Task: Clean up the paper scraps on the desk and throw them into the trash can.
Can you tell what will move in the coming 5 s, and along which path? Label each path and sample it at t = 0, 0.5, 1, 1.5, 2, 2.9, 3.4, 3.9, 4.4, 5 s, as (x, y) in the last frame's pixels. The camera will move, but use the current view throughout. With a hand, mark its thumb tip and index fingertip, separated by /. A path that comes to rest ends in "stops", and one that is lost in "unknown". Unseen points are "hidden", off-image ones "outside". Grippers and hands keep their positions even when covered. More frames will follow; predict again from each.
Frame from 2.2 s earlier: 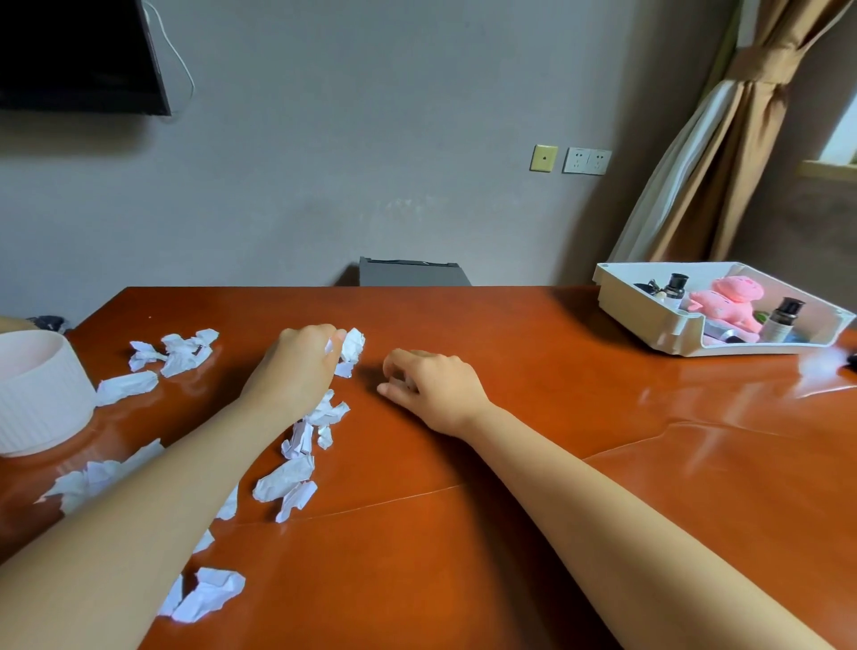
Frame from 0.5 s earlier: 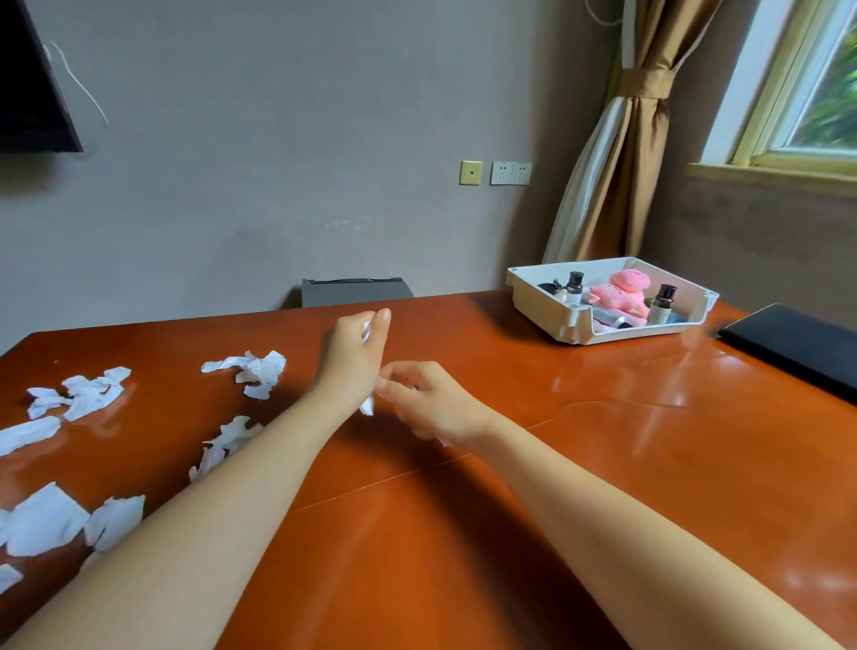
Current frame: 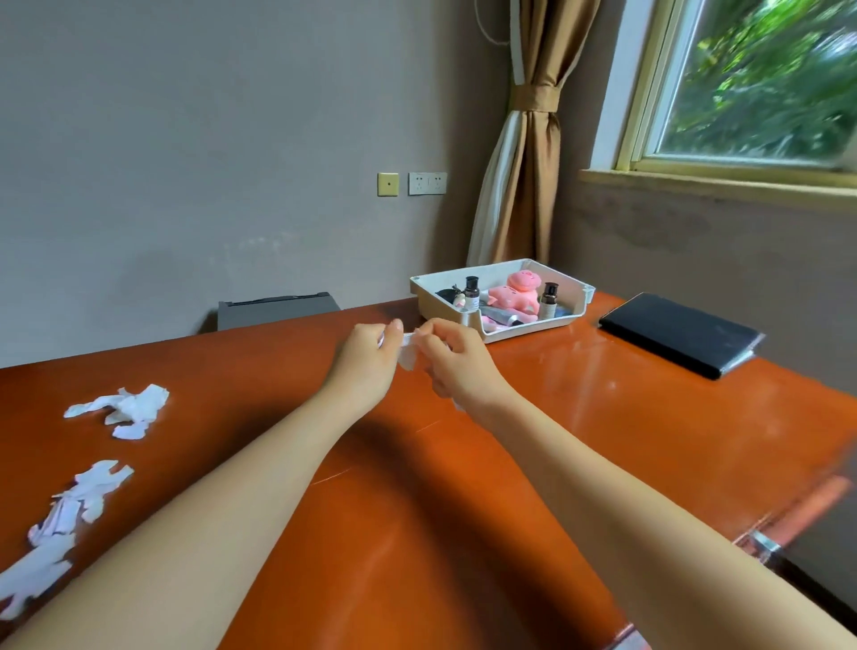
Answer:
bunch of white paper scraps: (404, 348) (642, 360) hidden hidden hidden hidden hidden hidden hidden hidden
bunch of white paper scraps: (458, 403) (676, 388) outside hidden hidden hidden hidden hidden hidden hidden
left hand: (394, 316)/(391, 362) (658, 338)/(671, 375) outside outside outside outside/(834, 609) outside/(800, 519) (482, 563)/(462, 497) outside/(35, 612) outside
right hand: (419, 329)/(411, 357) (671, 329)/(668, 365) outside outside outside outside outside/(844, 487) (547, 538)/(514, 474) outside/(176, 584) outside

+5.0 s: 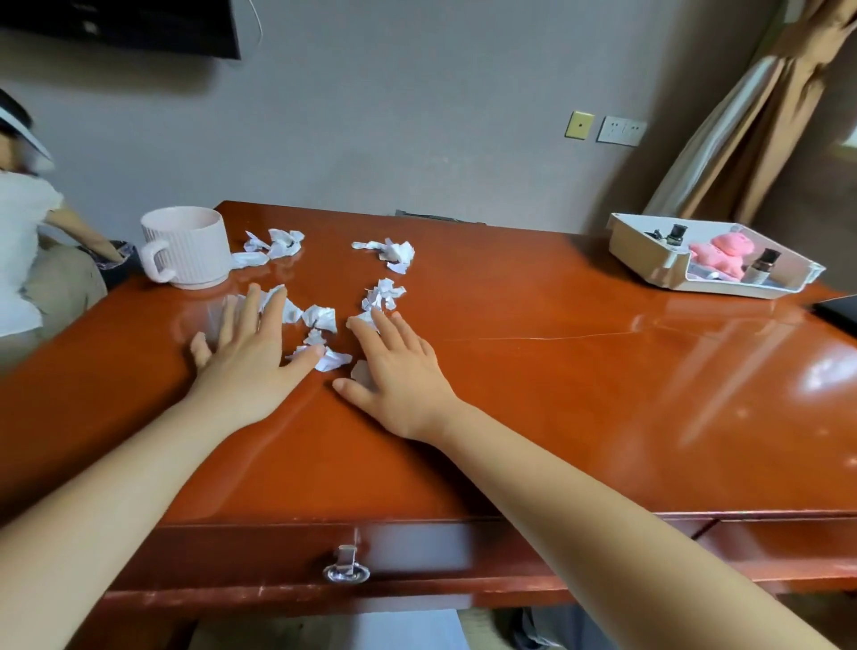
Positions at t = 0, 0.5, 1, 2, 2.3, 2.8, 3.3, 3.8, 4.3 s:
bunch of white paper scraps: (279, 308) (328, 307) (325, 306) (420, 287) (537, 311) hidden hidden hidden hidden
bunch of white paper scraps: (366, 322) (348, 316) (364, 298) (487, 267) (610, 267) outside outside outside outside
left hand: (320, 339)/(281, 285) (324, 303)/(323, 288) (317, 296)/(326, 271) (443, 262)/(454, 276) (581, 255)/(562, 298) outside outside outside outside
right hand: (334, 376)/(351, 314) (330, 325)/(338, 300) (362, 298)/(361, 296) (477, 251)/(494, 287) (595, 251)/(607, 290) outside outside outside outside

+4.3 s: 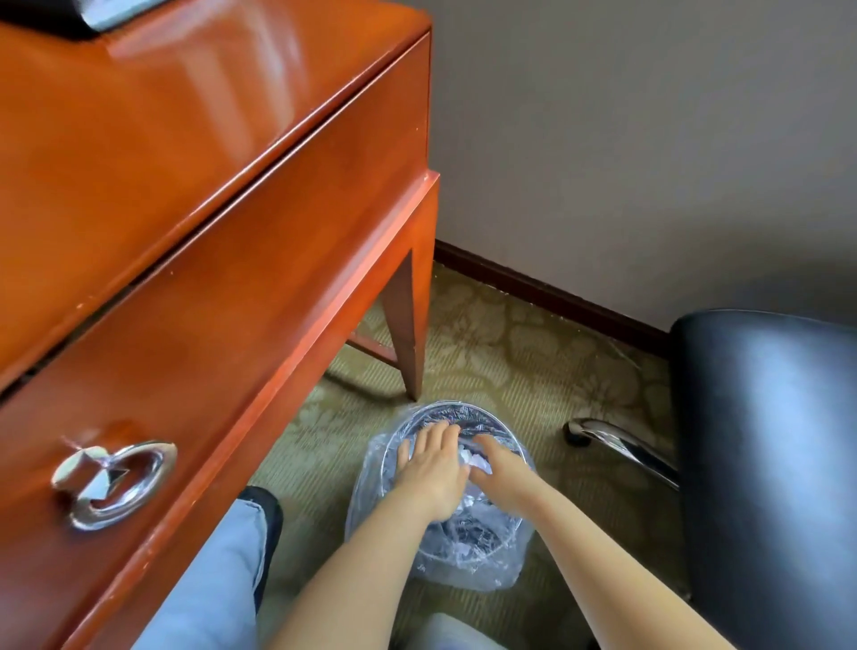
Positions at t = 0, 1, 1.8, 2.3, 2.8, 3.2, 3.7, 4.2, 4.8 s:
left hand: (464, 458)/(454, 417) (63, 575)/(100, 261) unknown
right hand: (468, 465)/(474, 437) (296, 321)/(273, 175) unknown

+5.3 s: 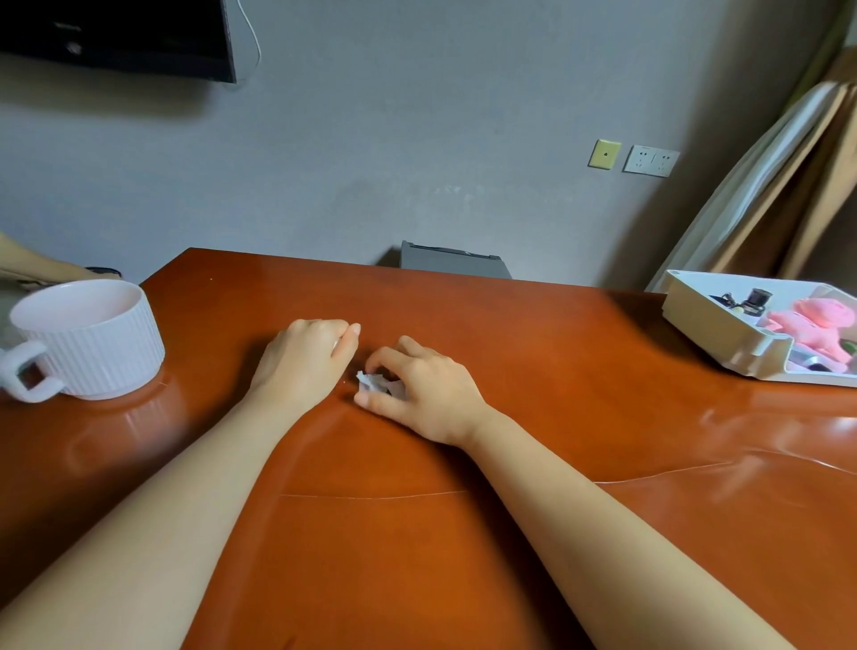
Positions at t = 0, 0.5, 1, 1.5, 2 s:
crumpled white paper scrap: (380, 386) (454, 362) hidden hidden hidden
left hand: (352, 317)/(343, 346) (394, 339)/(404, 331) (691, 352)/(647, 402) outside outside
right hand: (356, 385)/(366, 368) (441, 356)/(431, 353) (704, 344)/(722, 389) outside outside

